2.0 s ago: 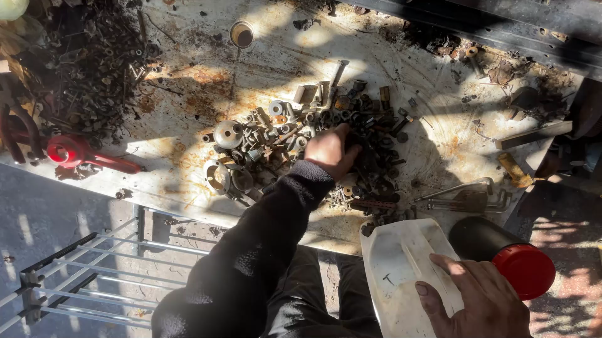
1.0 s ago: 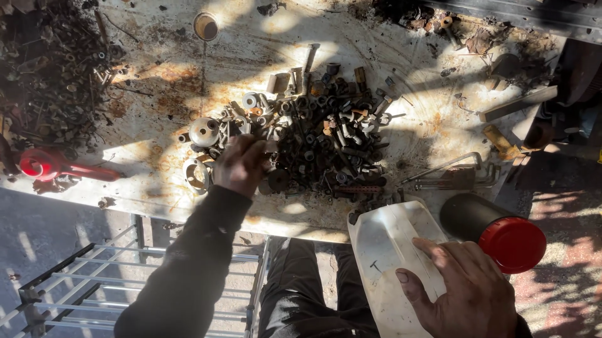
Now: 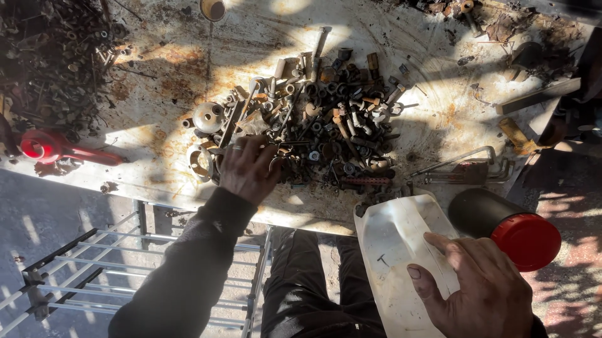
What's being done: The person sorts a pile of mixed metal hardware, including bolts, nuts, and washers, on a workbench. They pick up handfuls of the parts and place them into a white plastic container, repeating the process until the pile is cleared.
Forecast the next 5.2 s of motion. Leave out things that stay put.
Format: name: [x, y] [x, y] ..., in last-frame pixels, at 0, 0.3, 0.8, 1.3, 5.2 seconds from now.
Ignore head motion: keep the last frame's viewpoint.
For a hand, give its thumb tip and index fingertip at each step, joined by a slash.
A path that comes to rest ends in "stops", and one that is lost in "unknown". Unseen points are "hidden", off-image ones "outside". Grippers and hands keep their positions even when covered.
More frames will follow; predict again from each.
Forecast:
left hand: [281, 160]/[275, 152] [277, 161]/[273, 156] [280, 156]/[303, 135] [256, 132]/[247, 131] [323, 112]/[340, 95]
right hand: [415, 269]/[434, 246] [414, 268]/[433, 244] [412, 269]/[430, 240] [413, 268]/[431, 246] [406, 277]/[426, 252]

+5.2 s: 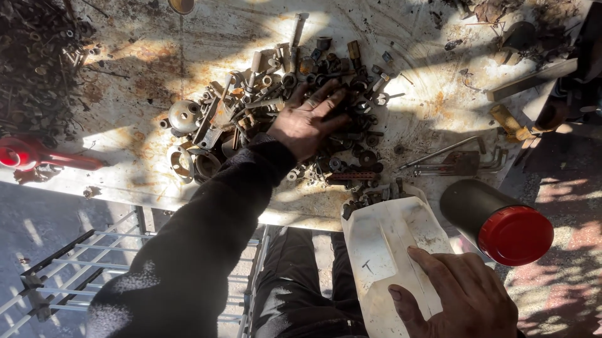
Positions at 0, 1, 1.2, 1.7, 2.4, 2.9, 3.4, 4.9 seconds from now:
pile of mixed bolts, nuts and washers: [282, 117] [276, 125] [279, 122] [276, 122] [271, 128] [268, 130] [270, 127] [279, 117]
reddish-brown flat bar: [354, 176] [354, 176] [354, 176] [354, 176] [354, 176] [354, 176] [354, 176] [326, 129]
left hand: [309, 113]/[326, 94] [272, 142]/[276, 124] [284, 142]/[280, 130] [290, 150]/[305, 123] [296, 159]/[298, 142] [279, 146]/[274, 118] [326, 92]/[339, 64] [313, 148]/[324, 132]
right hand: [394, 285]/[416, 257] [379, 302]/[400, 260] [378, 300]/[400, 261] [374, 299]/[397, 261] [376, 302]/[398, 263] [376, 303]/[399, 265] [374, 306]/[397, 267] [418, 322]/[420, 327]

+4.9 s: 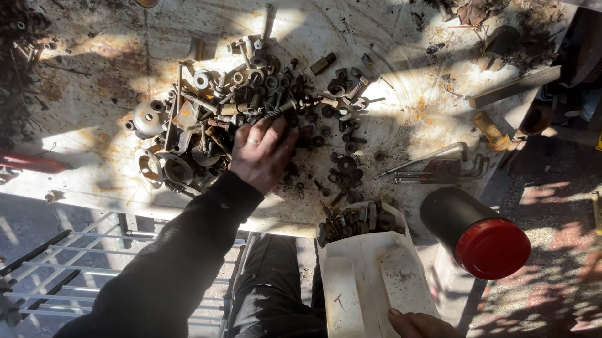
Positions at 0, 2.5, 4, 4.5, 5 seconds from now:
white plastic jug with cut opening: [373, 277] [392, 276] hidden hidden [382, 291]
pile of mixed bolts, nuts and washers: [252, 117] [258, 136] [249, 131] [249, 146] [249, 146]
reddish-brown flat bar: [301, 132] [275, 160] stops
left hand: [289, 151]/[300, 134] [267, 194]/[263, 189] [304, 156]/[304, 152] [324, 206]/[333, 200] [308, 262]/[327, 262]
right hand: [394, 324]/[395, 327] [433, 319]/[455, 285] unknown

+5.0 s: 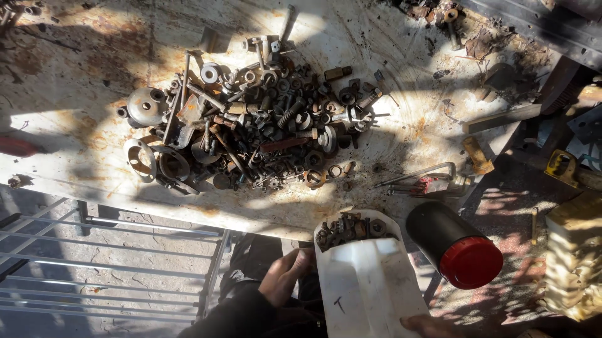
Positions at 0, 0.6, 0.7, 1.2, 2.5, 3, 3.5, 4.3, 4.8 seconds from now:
white plastic jug with cut opening: [367, 280] [403, 263] [419, 255] [405, 201] [416, 258] [438, 262] [429, 271] [395, 283] [383, 269]
thin metal ring: hidden hidden hidden hidden hidden hidden [354, 191] [354, 191] [362, 242]
left hand: [305, 252]/[318, 252] [319, 248]/[341, 241] [327, 248]/[350, 245] [303, 237]/[334, 250] [309, 271]/[329, 253] [329, 272]/[350, 254] [343, 281]/[352, 247] [335, 259]/[340, 235] [390, 299]/[388, 292]
right hand: [416, 317]/[408, 314] [430, 283]/[436, 226] [456, 258]/[451, 210] [400, 161]/[388, 126] [486, 299]/[470, 222] unknown

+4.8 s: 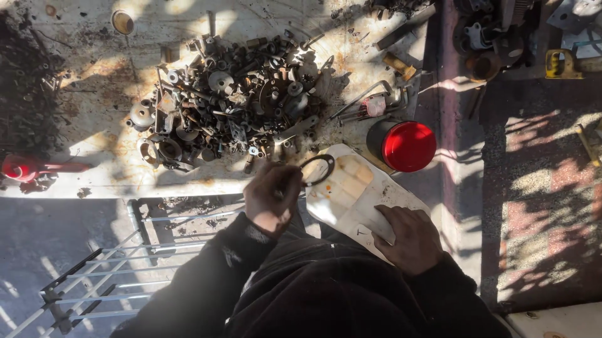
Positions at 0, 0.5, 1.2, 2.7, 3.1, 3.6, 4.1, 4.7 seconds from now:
white plastic jug with cut opening: [367, 202] [361, 197] [329, 196] [327, 187] stops
large rusty washer: hidden hidden hidden [255, 172] [251, 174] [242, 175] [241, 179] [246, 179]
small round metal nut: hidden hidden hidden [305, 102] [307, 162] [304, 173] [302, 184] [302, 184]
left hand: [303, 176]/[302, 172] [283, 136]/[280, 133] [296, 123]/[287, 88] [252, 178]/[242, 168] [249, 178]/[231, 161] [246, 177]/[227, 164] [240, 183]/[227, 183] [230, 189]/[217, 176]
right hand: [376, 235]/[379, 208] [373, 226]/[382, 202] [326, 237]/[348, 207] [300, 105]/[296, 93] [299, 162]/[290, 152] [290, 112]/[287, 102] [285, 118]/[286, 101] [295, 104]/[284, 102]

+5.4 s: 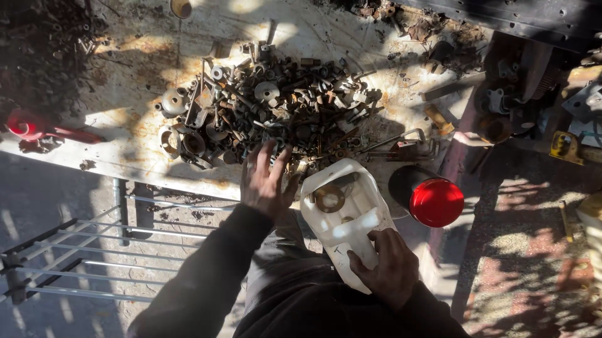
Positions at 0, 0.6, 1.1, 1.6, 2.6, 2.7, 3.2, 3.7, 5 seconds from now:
white plastic jug with cut opening: [348, 221] [336, 217] [343, 219] stops
handful of bolts and small metal parts: hidden hidden [290, 114] [325, 174] [344, 192] [326, 193] [326, 193] [326, 193] hidden
left hand: [298, 171]/[291, 146] [302, 123]/[320, 108] [308, 129]/[310, 114] [358, 173]/[361, 153] [352, 220]/[356, 193] [299, 183]/[298, 163] [303, 177]/[305, 174] [208, 137]/[195, 124] [337, 194]/[332, 191]
right hand: [352, 251]/[371, 238] [373, 237]/[373, 228] [464, 228]/[417, 219] outside [390, 249]/[392, 230] [376, 211]/[376, 198] [353, 153]/[353, 146] [331, 109]/[329, 92] [404, 154]/[402, 147]

